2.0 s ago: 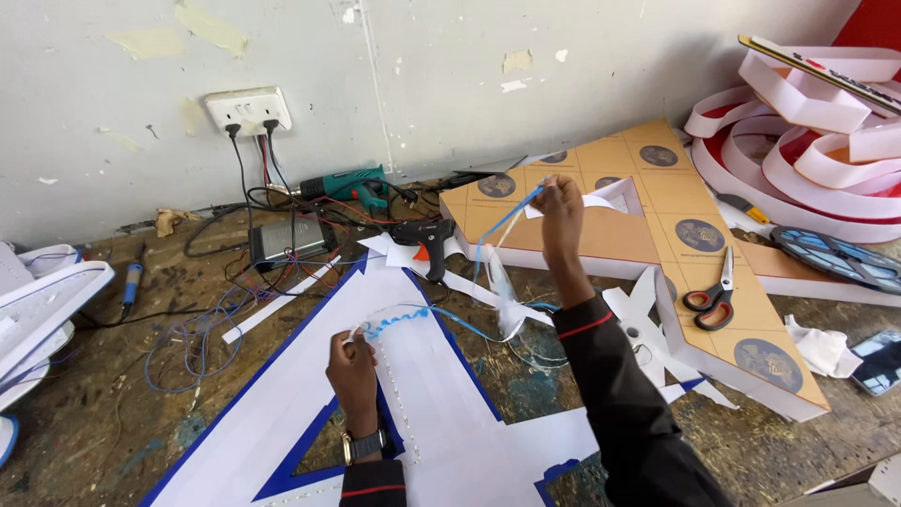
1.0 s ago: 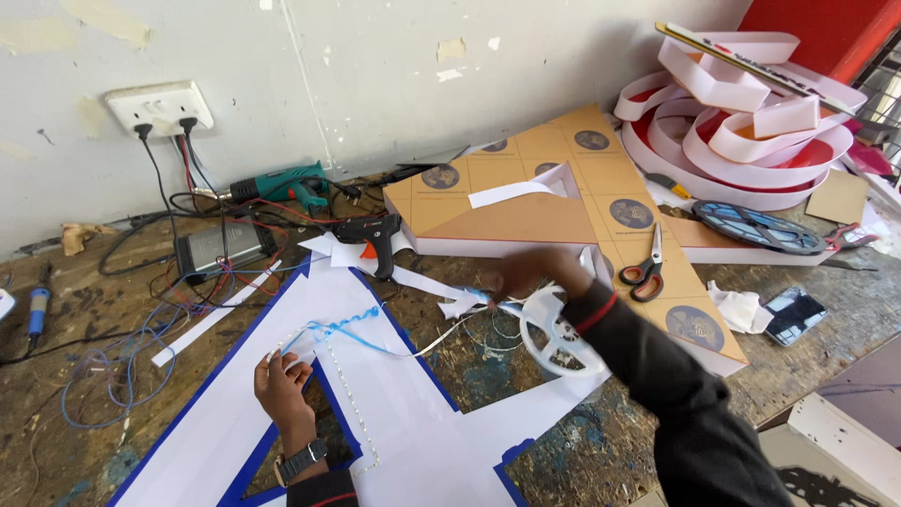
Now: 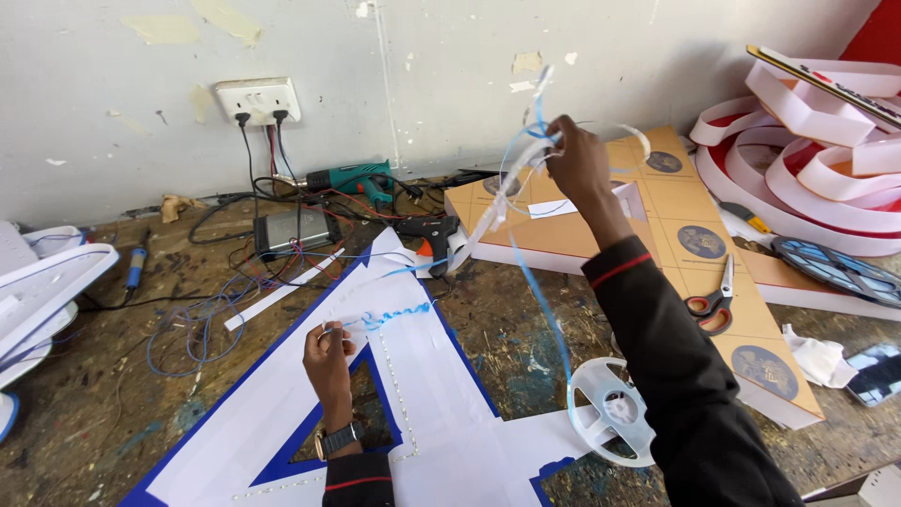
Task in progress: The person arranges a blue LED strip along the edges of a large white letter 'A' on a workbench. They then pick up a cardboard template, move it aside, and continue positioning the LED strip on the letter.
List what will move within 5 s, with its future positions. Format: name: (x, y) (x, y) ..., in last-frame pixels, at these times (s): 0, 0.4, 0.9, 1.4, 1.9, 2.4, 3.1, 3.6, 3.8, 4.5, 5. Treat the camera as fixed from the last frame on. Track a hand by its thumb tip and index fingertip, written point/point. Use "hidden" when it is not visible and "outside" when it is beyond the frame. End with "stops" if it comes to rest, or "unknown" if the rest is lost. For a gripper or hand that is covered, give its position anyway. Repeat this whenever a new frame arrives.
LED strip with blue backing: (422, 275) (379, 307) (364, 305) (372, 304) (387, 310) (391, 297) (389, 298) (384, 300) (369, 305) (381, 294) (401, 298)
long white paper strip: (489, 218) (504, 269) (504, 269) (504, 269) (504, 269) (504, 269) (526, 278) (519, 318) stops
left hand: (339, 331)/(336, 324) (325, 320)/(329, 320) (325, 321)/(326, 317) (337, 316)/(338, 315) (379, 334)/(376, 324) (355, 321)/(354, 313) (334, 322)/(324, 318) (331, 323)/(325, 325) (323, 329)/(319, 326) (321, 329)/(316, 322) (340, 336)/(351, 336)
right hand: (541, 152)/(542, 133) (426, 288)/(431, 272) (369, 324)/(362, 315) (391, 279)/(385, 278) (393, 293)/(388, 298) (432, 277)/(426, 280) (452, 267)/(470, 249) (360, 335)/(367, 320) (358, 334)/(366, 325) (357, 307)/(359, 297) (449, 264)/(438, 256)

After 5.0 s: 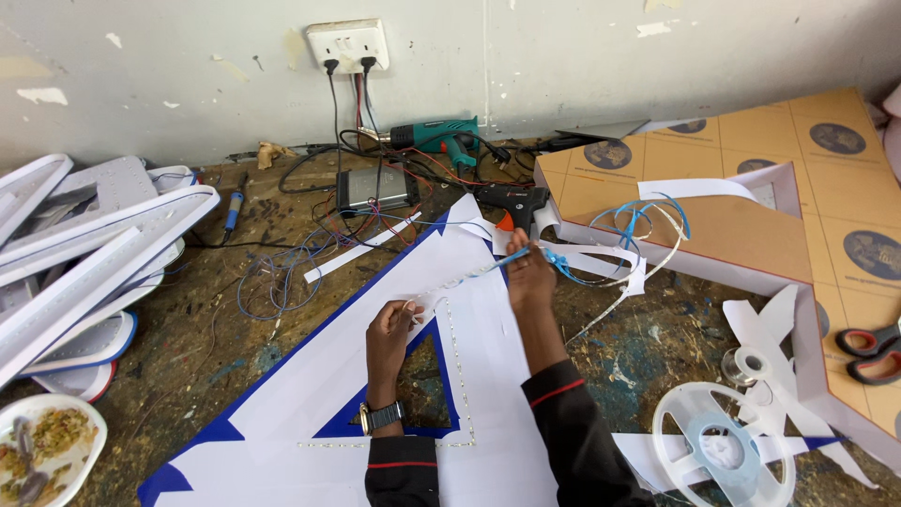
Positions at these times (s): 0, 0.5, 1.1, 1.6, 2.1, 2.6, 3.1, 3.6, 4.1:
LED strip with blue backing: (479, 270) (440, 225) (355, 310) (414, 295) (418, 294) (417, 299) stops
left hand: (412, 303)/(422, 304) (421, 306)/(425, 298) (387, 294)/(405, 293) (379, 305)/(382, 294) (380, 302)/(389, 295) (380, 308)/(387, 296) (380, 306)/(387, 296) (380, 306)/(390, 297) (373, 311)/(383, 303)
right hand: (536, 239)/(524, 228) (505, 75)/(504, 69) (347, 306)/(353, 291) (428, 302)/(439, 286) (438, 298)/(438, 298) (432, 305)/(437, 299) (430, 304)/(436, 298) (435, 302)/(432, 290) (439, 298)/(431, 286)

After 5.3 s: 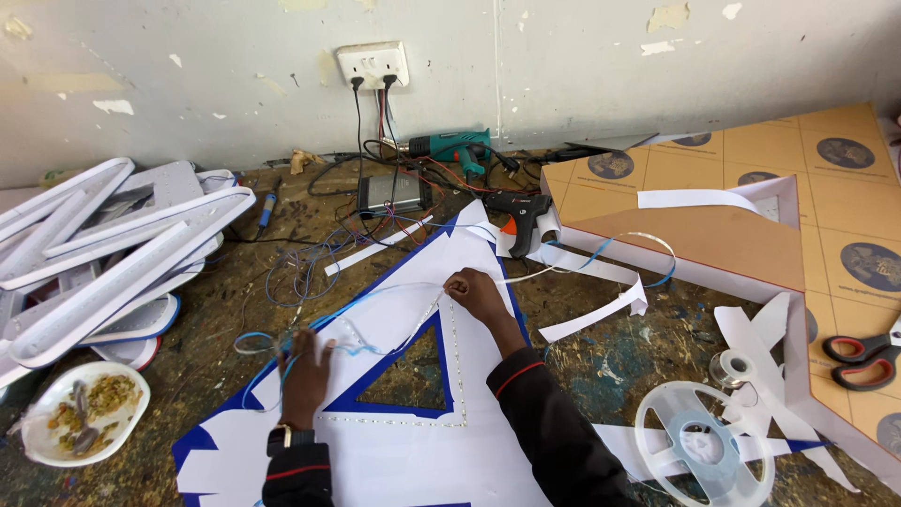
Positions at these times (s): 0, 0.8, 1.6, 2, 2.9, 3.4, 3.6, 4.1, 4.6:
LED strip with blue backing: (415, 324) (413, 318) (386, 298) (411, 336) (395, 325) (395, 324) (398, 323) (392, 306) (391, 326)
left hand: (339, 339)/(313, 322) (393, 408)/(395, 431) (185, 334)/(200, 344) (286, 353)/(269, 332) (351, 359)/(351, 365) (348, 343)/(355, 349) (349, 339)/(359, 343) (338, 335)/(344, 343) (348, 355)/(348, 375)

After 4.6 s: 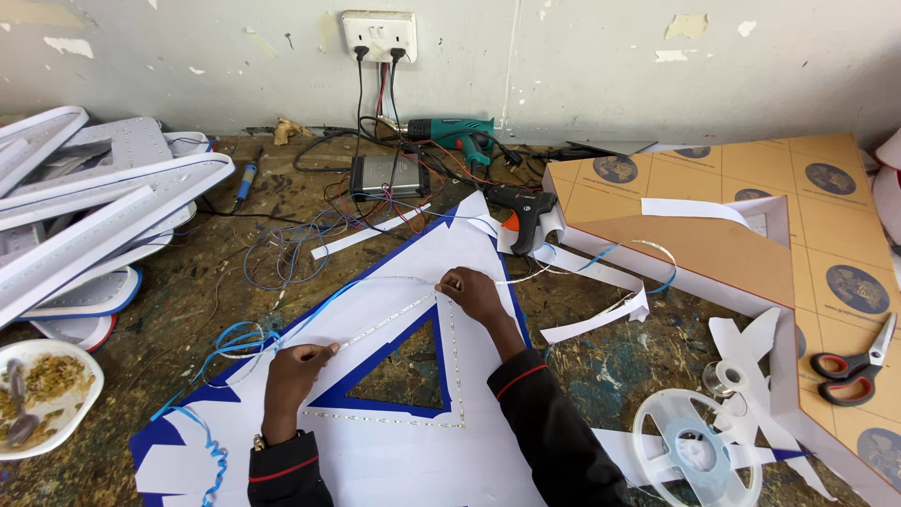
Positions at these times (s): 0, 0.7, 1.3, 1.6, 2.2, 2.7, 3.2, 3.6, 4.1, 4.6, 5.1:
LED strip with blue backing: (387, 320) (391, 323) (393, 325) (394, 324) (394, 326) (395, 324) (394, 334) (387, 331) (376, 341) (365, 350) (364, 358)
left hand: (340, 348)/(337, 369) (347, 354)/(341, 380) (352, 353)/(327, 383) (352, 353)/(346, 380) (353, 354)/(345, 379) (358, 357)/(347, 385) (341, 375)/(343, 389) (323, 379)/(329, 386) (306, 402)/(310, 411) (276, 423)/(267, 445) (262, 438)/(274, 440)
right hand: (426, 287)/(433, 290) (427, 284)/(436, 289) (432, 283)/(437, 287) (442, 280)/(440, 284) (438, 286)/(436, 285) (438, 282)/(437, 281) (442, 283)/(441, 282) stops

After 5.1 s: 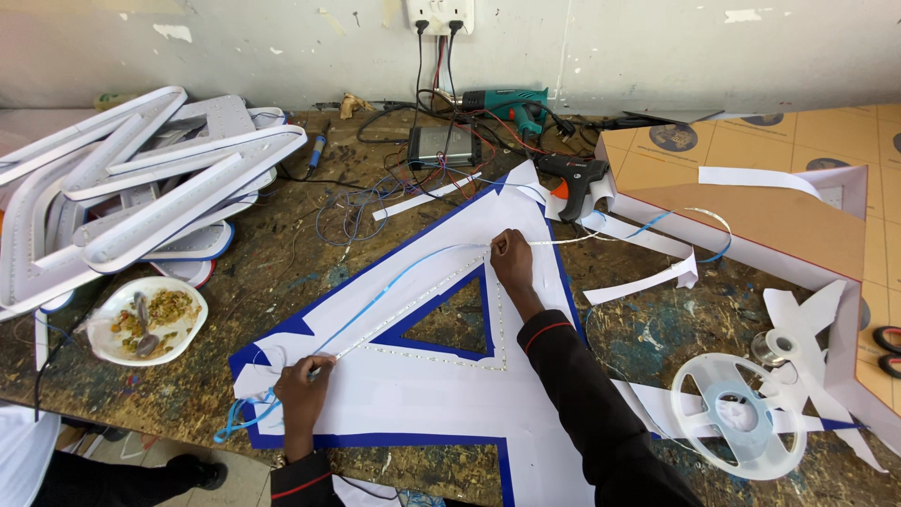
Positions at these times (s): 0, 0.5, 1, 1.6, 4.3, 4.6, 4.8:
LED strip with blue backing: (418, 300) (415, 301) (418, 296) (414, 307) (539, 250) stops
right hand: (493, 241)/(490, 243) (489, 242)/(488, 241) (489, 241)/(486, 243) (453, 282)/(458, 256) outside outside outside

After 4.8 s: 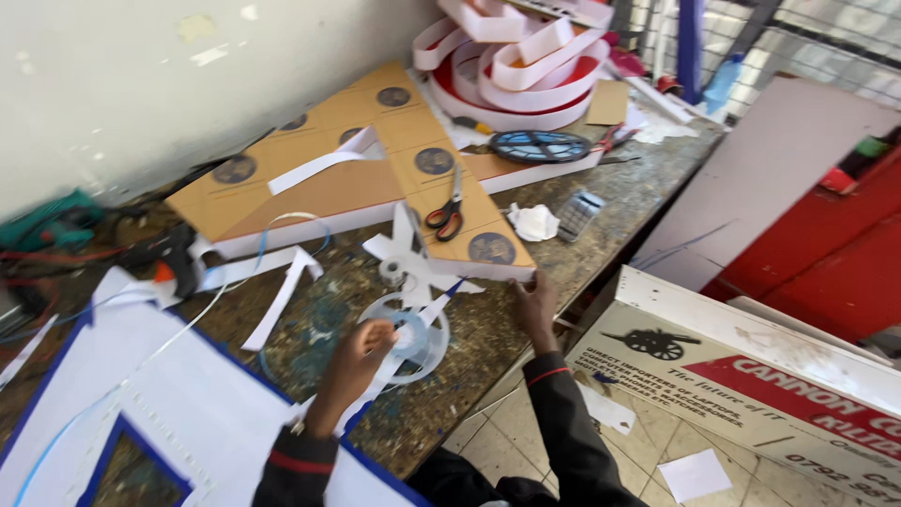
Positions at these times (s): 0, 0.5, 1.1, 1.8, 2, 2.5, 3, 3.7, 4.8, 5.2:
black reel of blue LED strip: (539, 145) (539, 145) (541, 140) (326, 286) (310, 296) stops
left hand: (397, 344)/(392, 333) (445, 255)/(446, 272) (455, 257)/(446, 258) (445, 283)/(434, 281) (453, 272)/(435, 268) (460, 238)/(441, 261) (425, 228)/(423, 240) (327, 169)/(338, 204) (338, 172)/(340, 190) (332, 185)/(335, 197)
right hand: (508, 274)/(524, 281) (545, 244)/(538, 247) (550, 136)/(550, 148) (378, 270)/(381, 269) (459, 239)/(462, 225) (511, 252)/(509, 261) (522, 211)/(496, 238) (494, 212)/(490, 228) (526, 223)/(520, 227) (533, 227)/(519, 214)

